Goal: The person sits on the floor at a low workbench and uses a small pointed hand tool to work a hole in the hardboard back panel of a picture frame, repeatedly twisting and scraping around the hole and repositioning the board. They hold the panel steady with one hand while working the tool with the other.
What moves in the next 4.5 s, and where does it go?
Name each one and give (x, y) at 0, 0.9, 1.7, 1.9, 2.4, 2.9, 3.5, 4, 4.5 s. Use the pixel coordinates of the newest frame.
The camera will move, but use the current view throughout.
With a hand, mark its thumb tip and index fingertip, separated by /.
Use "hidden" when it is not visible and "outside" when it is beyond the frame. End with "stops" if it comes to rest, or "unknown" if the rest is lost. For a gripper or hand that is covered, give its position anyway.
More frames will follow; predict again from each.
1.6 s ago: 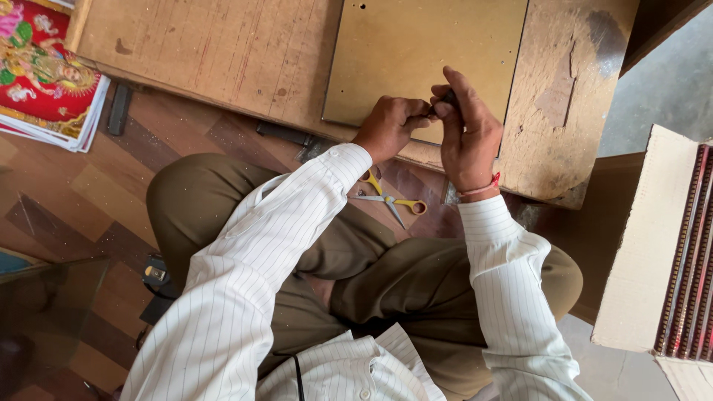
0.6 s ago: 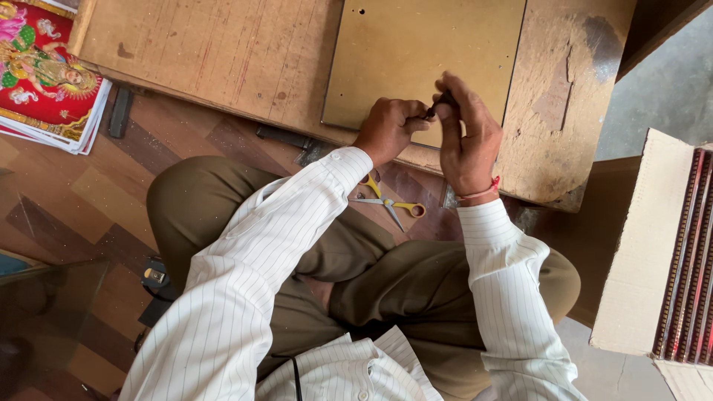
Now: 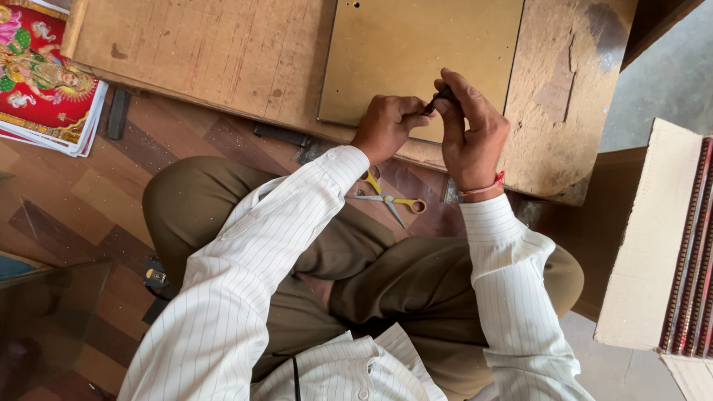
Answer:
black-handled pointed hand tool: (438, 99) (432, 101) (433, 96) (432, 100) (425, 96) (431, 100) (421, 101) hidden hidden
left hand: (428, 120)/(427, 112) (428, 120)/(426, 114) (427, 118)/(427, 112) (422, 120)/(421, 113) (400, 113)/(404, 109) (397, 116)/(401, 110) (392, 110)/(395, 106) stops
right hand: (444, 97)/(449, 70) (443, 101)/(433, 79) (438, 100)/(444, 72) (436, 103)/(434, 81) (421, 109)/(429, 78) (420, 101)/(434, 84) (416, 103)/(421, 87) (414, 117)/(416, 82) (415, 113)/(420, 80)

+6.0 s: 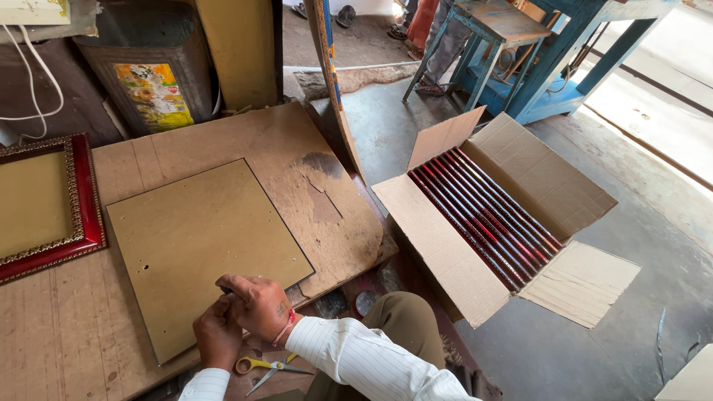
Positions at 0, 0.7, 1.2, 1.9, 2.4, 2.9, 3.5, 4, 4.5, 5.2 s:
black-handled pointed hand tool: (227, 290) (293, 238) (302, 283) outside outside (410, 396) (262, 358) (278, 335) (292, 334) (242, 304)
left hand: (235, 300)/(235, 296) (178, 305)/(154, 304) (200, 302)/(173, 295) (217, 372)/(216, 364) (218, 373)/(219, 377) (239, 366)/(241, 359) (238, 346)/(247, 340) (248, 339)/(257, 338) (259, 333)/(268, 330) (216, 309)/(208, 305)
right hand: (232, 297)/(220, 281) (281, 247)/(281, 233) (289, 273)/(290, 265) outside unknown

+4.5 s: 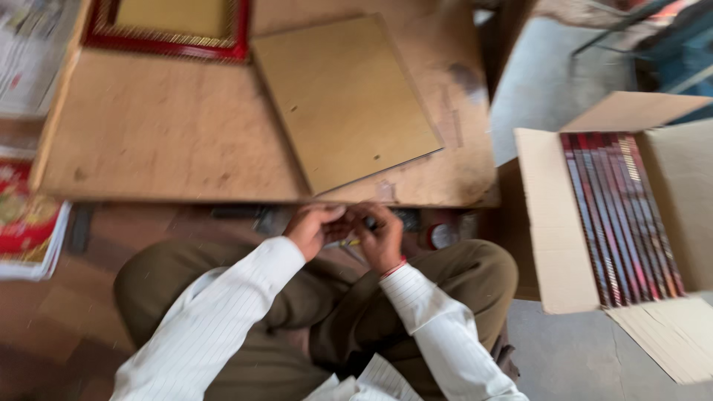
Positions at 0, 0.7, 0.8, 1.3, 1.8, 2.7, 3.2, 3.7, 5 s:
black-handled pointed hand tool: (370, 224) (339, 176) (338, 177) (355, 165) (363, 154) (330, 139) (324, 140) stops
left hand: (338, 209)/(346, 211) (309, 169)/(304, 163) (307, 171)/(304, 164) (323, 165)/(305, 162) (324, 171)/(305, 161) (325, 152)/(325, 147) (324, 158)/(321, 153) stops
right hand: (356, 219)/(355, 210) (334, 174)/(325, 168) (335, 175)/(327, 170) (335, 162)/(337, 152) (360, 141)/(377, 112) (323, 145)/(323, 110) (329, 143)/(319, 113) (320, 149)/(316, 122) (317, 148)/(324, 131)

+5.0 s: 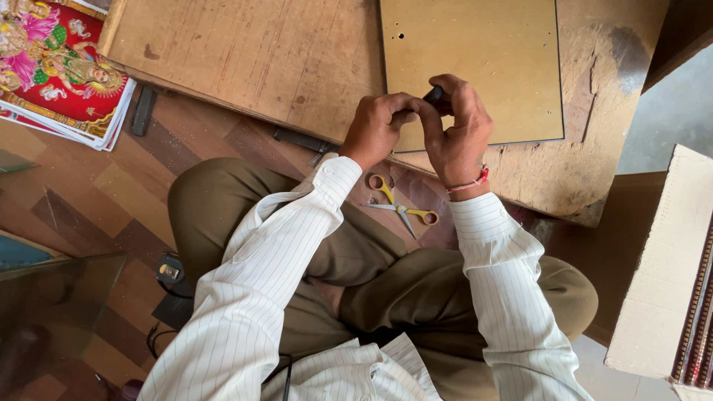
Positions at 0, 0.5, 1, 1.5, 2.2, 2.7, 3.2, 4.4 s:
black-handled pointed hand tool: (432, 97) (432, 86) (427, 82) (425, 89) (428, 92) (430, 93) (433, 95) (427, 92)
left hand: (413, 112)/(417, 106) (414, 109)/(418, 102) (417, 110)/(416, 105) (422, 112)/(420, 105) (427, 114)/(428, 106) (427, 115)/(428, 106) (429, 114)/(431, 109) (428, 114)/(424, 108)
right hand: (418, 97)/(436, 78) (419, 88)/(439, 77) (417, 86)/(437, 77) (427, 93)/(428, 63) (427, 91)/(424, 63) (425, 91)/(425, 78) (431, 94)/(430, 81) (424, 96)/(423, 79)

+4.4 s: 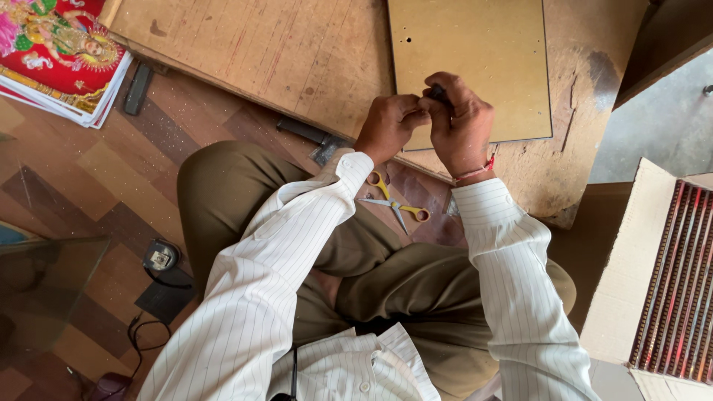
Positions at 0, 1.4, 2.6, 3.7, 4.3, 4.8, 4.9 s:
right hand: (430, 97)/(432, 81) (430, 95)/(438, 89) (434, 94)/(441, 55) (428, 91)/(440, 91) (434, 93)/(434, 86) stops

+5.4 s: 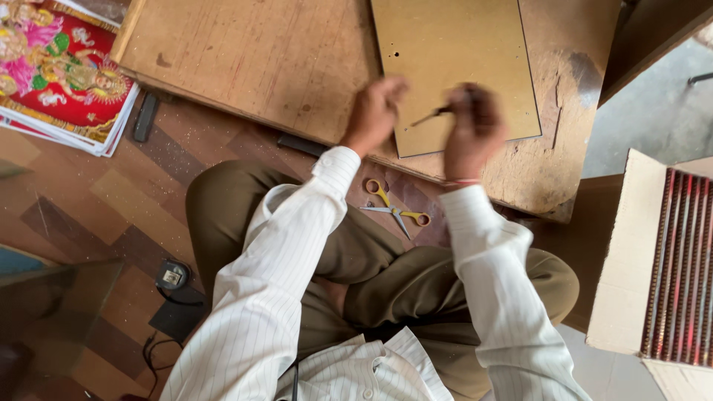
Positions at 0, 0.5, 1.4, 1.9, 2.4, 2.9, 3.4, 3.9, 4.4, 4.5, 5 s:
brown hardboard back panel: (455, 65) (457, 63) (438, 82) stops
black-handled pointed hand tool: (446, 109) (462, 167) (401, 210) hidden hidden hidden (423, 209) (422, 205) (413, 206) stops
left hand: (391, 98)/(408, 79) (395, 68)/(391, 65) (414, 123)/(405, 131) (365, 51)/(366, 62) (370, 59)/(371, 67) (375, 79)/(371, 84) (417, 173)/(422, 168) (407, 148)/(407, 145) (394, 130)/(395, 127) stops
right hand: (463, 89)/(465, 84) (449, 157)/(455, 152) (396, 204)/(394, 203) (347, 171)/(354, 167) (344, 172)/(349, 171) (348, 169)/(351, 157) (428, 175)/(420, 181) (421, 177)/(415, 182) (406, 179)/(402, 182) stops

